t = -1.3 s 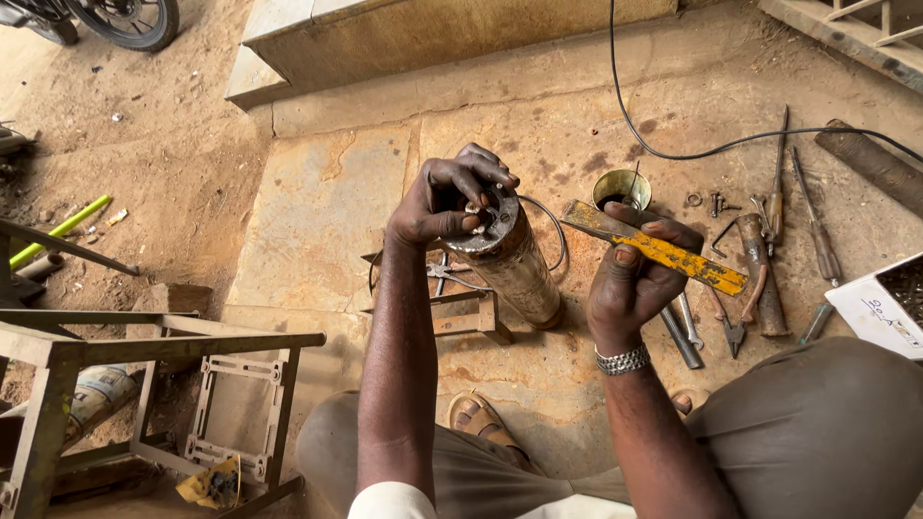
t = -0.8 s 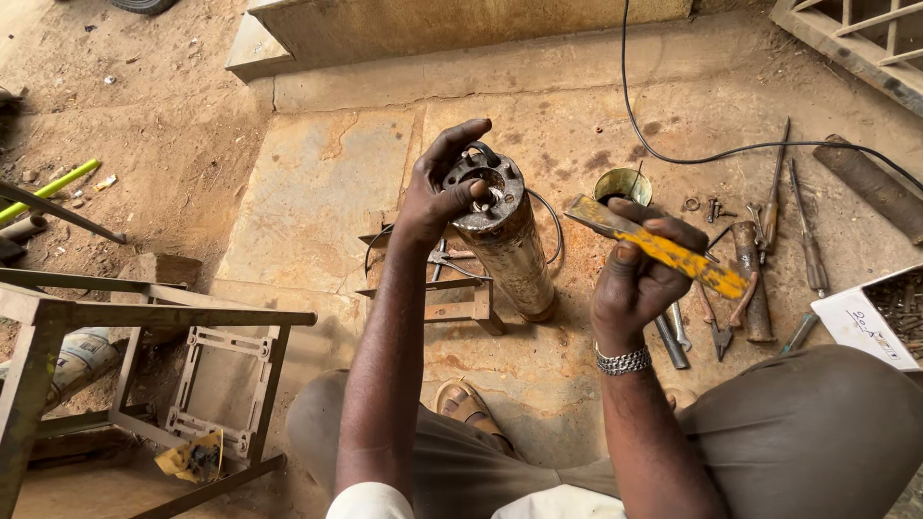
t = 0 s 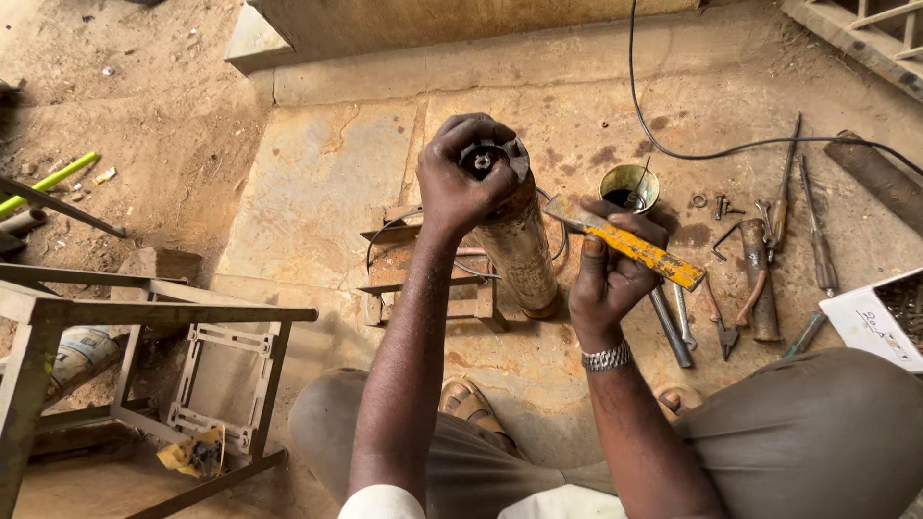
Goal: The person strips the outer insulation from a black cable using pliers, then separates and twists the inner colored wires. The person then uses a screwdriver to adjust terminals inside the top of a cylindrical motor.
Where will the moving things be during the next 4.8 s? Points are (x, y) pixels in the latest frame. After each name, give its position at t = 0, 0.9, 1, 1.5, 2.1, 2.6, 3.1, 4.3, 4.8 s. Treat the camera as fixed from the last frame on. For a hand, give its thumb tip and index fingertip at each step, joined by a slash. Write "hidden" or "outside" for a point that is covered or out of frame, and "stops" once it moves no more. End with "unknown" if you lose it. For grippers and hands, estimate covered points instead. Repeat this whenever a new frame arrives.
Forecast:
yellow flat chisel: (626, 242) (640, 278) (599, 263) (618, 286) (592, 268) (602, 249) (590, 267) (644, 286) (641, 231)
left hand: (499, 163)/(505, 138) (485, 199)/(508, 180) (484, 196)/(507, 179) (490, 193)/(510, 178) (510, 175)/(516, 172) (513, 168)/(514, 164) (524, 164)/(527, 158) (515, 160)/(537, 147) (505, 160)/(505, 144)
right hand: (588, 231)/(610, 217) (600, 268)/(622, 251) (581, 255)/(598, 240) (571, 264)/(592, 251) (563, 258)/(583, 243) (576, 245)/(598, 229) (560, 259)/(582, 245) (588, 260)/(606, 242) (622, 226)/(634, 209)

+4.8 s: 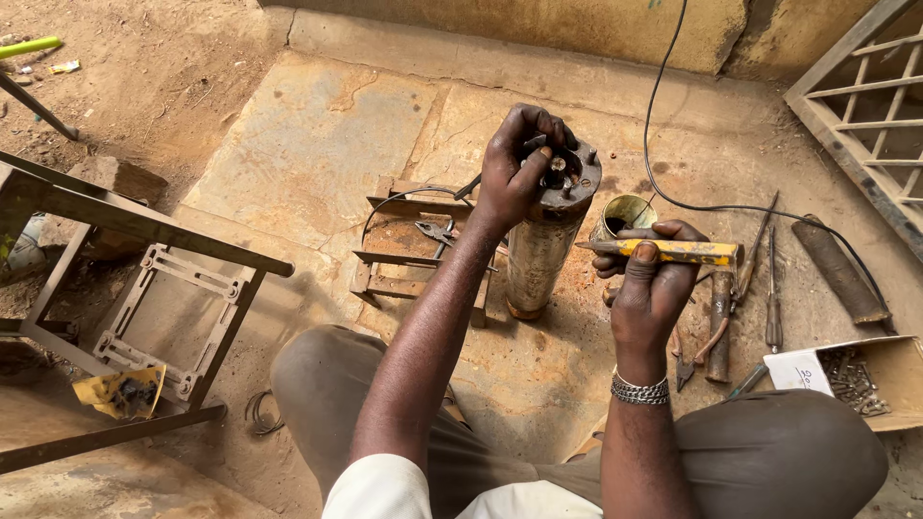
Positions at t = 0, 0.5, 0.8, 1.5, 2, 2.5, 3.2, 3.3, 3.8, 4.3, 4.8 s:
yellow flat chisel: (659, 251) (696, 293) (669, 295) (650, 259) (679, 258) (690, 256) (705, 263) (699, 265) (669, 247) (639, 181) (632, 168)
rusty cylindrical motor: (544, 238) (563, 246) (555, 243) (555, 249) (558, 243) (557, 244) (567, 232) (560, 229) (533, 207) (529, 195) (528, 197)
left hand: (543, 156)/(548, 141) (574, 180)/(574, 166) (552, 183)/(573, 170) (548, 189)/(568, 176) (588, 171)/(594, 145) (618, 196)/(617, 175) (583, 202)/(613, 168) (551, 199)/(580, 181) (501, 150)/(533, 129) (505, 131)/(525, 118) (493, 136)/(512, 123)
right hand: (646, 242)/(654, 230) (689, 298)/(708, 283) (653, 288)/(677, 287) (651, 259)/(662, 252) (670, 252)/(678, 241) (681, 246)/(695, 236) (707, 254)/(705, 246) (700, 255)/(695, 249) (657, 239)/(680, 239) (641, 173)/(659, 173) (639, 163)/(651, 159)

